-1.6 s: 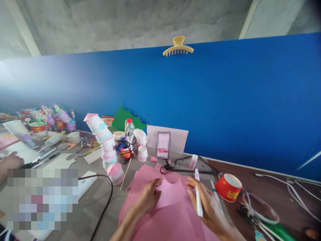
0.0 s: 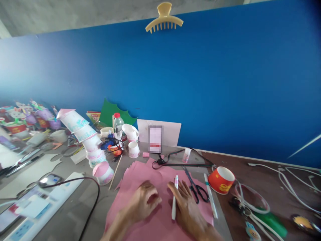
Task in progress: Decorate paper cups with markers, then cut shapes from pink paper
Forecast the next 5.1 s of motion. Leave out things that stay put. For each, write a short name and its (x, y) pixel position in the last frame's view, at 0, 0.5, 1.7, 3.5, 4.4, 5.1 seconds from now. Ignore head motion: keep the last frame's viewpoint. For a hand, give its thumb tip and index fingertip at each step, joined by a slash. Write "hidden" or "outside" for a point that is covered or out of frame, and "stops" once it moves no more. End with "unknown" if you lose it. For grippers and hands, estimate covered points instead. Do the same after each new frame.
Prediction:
red paper cup: (222, 181) (222, 181) (222, 181) (229, 170) (163, 186) (162, 186)
white marker with pink tip: (175, 197) (175, 201) (181, 194) (166, 207) (191, 190) (185, 191)
small cut piece of pink paper: (164, 187) (164, 189) (168, 205) stops
left hand: (158, 197)/(157, 201) (160, 197)/(162, 198) (159, 212)/(160, 188) (227, 170)/(223, 152) (164, 186)/(161, 168) (164, 189)/(164, 170)
right hand: (176, 199)/(166, 183) (178, 205)/(163, 188) (177, 195)/(171, 184) (166, 211)/(156, 196) (183, 186)/(181, 180) (179, 188)/(176, 182)

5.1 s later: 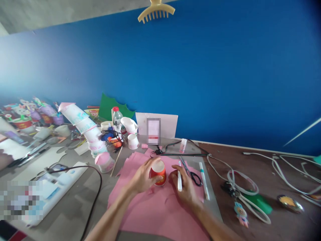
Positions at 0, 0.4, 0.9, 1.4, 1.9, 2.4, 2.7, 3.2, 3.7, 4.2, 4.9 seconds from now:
red paper cup: (159, 173) (158, 173) (158, 173) (157, 173) (156, 170) (143, 158) (144, 158) (137, 156) (138, 156) (133, 155) (133, 155)
white marker with pink tip: (180, 176) (179, 180) (181, 180) (176, 183) (176, 182) (171, 187) (166, 188) (198, 168) (186, 185) (183, 193) (189, 181)
small cut piece of pink paper: (162, 189) (162, 189) (162, 189) (162, 189) (162, 189) (162, 189) (158, 183) (186, 163) (175, 183) (168, 181) hidden
left hand: (160, 175)/(161, 159) (161, 178)/(158, 161) (160, 178)/(158, 162) (160, 180)/(158, 162) (156, 172)/(154, 159) (144, 157)/(139, 149) (145, 158)/(139, 148) (142, 156)/(134, 146) (138, 156)/(130, 145) (165, 181)/(174, 168) (178, 224)/(183, 227)
right hand: (173, 174)/(171, 169) (174, 178)/(170, 172) (174, 175)/(169, 172) (169, 180)/(164, 176) (169, 180)/(164, 175) (168, 187)/(160, 181) (168, 191)/(157, 186) (191, 166)/(188, 161) (179, 180)/(175, 176) (175, 185)/(170, 182) (181, 173)/(178, 168)

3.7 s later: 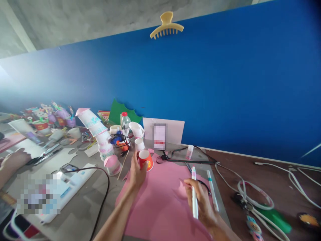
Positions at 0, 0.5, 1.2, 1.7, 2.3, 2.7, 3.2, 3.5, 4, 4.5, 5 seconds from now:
white marker with pink tip: (194, 193) (191, 201) (198, 189) (175, 199) (177, 197) (182, 199) (176, 198) (178, 197) stops
small cut piece of pink paper: (184, 189) (178, 186) hidden hidden hidden hidden hidden hidden hidden hidden hidden
left hand: (145, 160)/(137, 149) (173, 187)/(181, 174) (187, 232)/(192, 236) (147, 163)/(154, 161) (130, 152)/(130, 151) (145, 160)/(139, 150) (143, 158)/(134, 147) (143, 158)/(137, 149) (151, 165)/(145, 154) (151, 169)/(150, 161) (151, 171)/(150, 161)
right hand: (187, 187)/(183, 182) (183, 192)/(178, 188) (189, 180)/(186, 175) (172, 211)/(164, 188) (178, 208)/(165, 188) (186, 212)/(168, 197) (173, 210)/(165, 190) (175, 209)/(166, 189) (175, 209)/(166, 188) (173, 209)/(166, 189) (172, 210)/(167, 189)

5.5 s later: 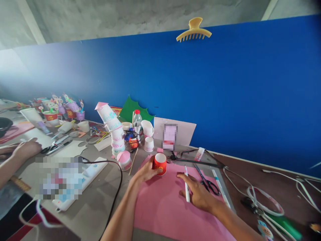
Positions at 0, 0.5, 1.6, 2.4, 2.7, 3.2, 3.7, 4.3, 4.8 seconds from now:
red paper cup: (160, 164) (161, 163) (161, 163) (163, 164) (163, 164) (163, 166) (167, 169) (171, 170) (171, 170)
white marker with pink tip: (187, 184) (175, 172) (190, 166) (185, 166) (182, 169) (176, 169) (176, 169) (180, 171) (180, 170)
left hand: (163, 169)/(162, 159) (163, 169)/(161, 159) (162, 169)/(159, 164) (153, 155)/(152, 152) (153, 162)/(157, 159) (152, 163)/(156, 158) (150, 161)/(155, 158) (156, 169)/(157, 165) (158, 167)/(159, 166)
right hand: (181, 192)/(175, 177) (171, 176)/(165, 166) (187, 159)/(178, 160) (180, 162)/(176, 155) (175, 167)/(173, 159) (167, 176)/(168, 159) (166, 170)/(170, 159) (170, 173)/(173, 162) (170, 173)/(173, 161)

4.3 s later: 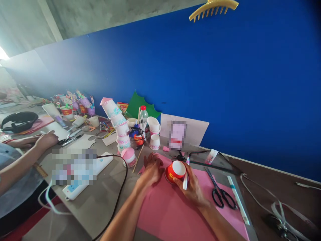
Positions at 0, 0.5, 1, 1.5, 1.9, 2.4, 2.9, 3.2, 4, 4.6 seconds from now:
red paper cup: (176, 172) (176, 171) (182, 171) (179, 182) (175, 179) (176, 177) (173, 176) (171, 176) stops
white marker with pink tip: (187, 174) (187, 173) (194, 172) (192, 185) (188, 182) (187, 180) (184, 178) (182, 177) stops
large pink paper sheet: (177, 202) (177, 202) (185, 205) (189, 212) stops
left hand: (161, 168)/(162, 164) (163, 167)/(164, 166) (161, 165)/(165, 163) (163, 174)/(168, 167) stops
right hand: (176, 175)/(179, 163) (175, 175)/(179, 162) (182, 175)/(184, 160) (179, 187)/(184, 172) (175, 183)/(181, 169) (175, 180)/(181, 166) (173, 179)/(178, 165) (170, 178)/(175, 164) stops

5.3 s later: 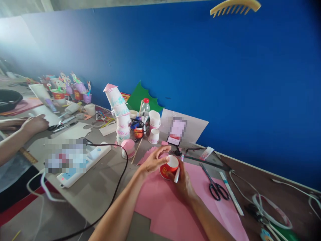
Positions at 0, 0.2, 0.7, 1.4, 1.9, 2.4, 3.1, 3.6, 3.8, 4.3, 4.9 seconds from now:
red paper cup: (170, 166) (170, 166) (171, 167) (169, 165) (168, 166) (169, 166) (171, 166) (172, 167) (169, 162) (155, 153) (156, 153)
white marker with pink tip: (179, 169) (179, 168) (207, 165) (200, 163) (198, 163) (193, 164) (187, 165) (191, 165) (193, 164) (184, 169) (186, 202)
left hand: (171, 159)/(171, 148) (175, 167)/(176, 155) (177, 163)/(175, 156) (171, 162)/(170, 157) (168, 163)/(166, 157) (170, 162)/(169, 158) (174, 163)/(172, 158) (175, 163)/(173, 158) (167, 153)/(167, 150) (148, 140)/(152, 141) (149, 140)/(153, 142)

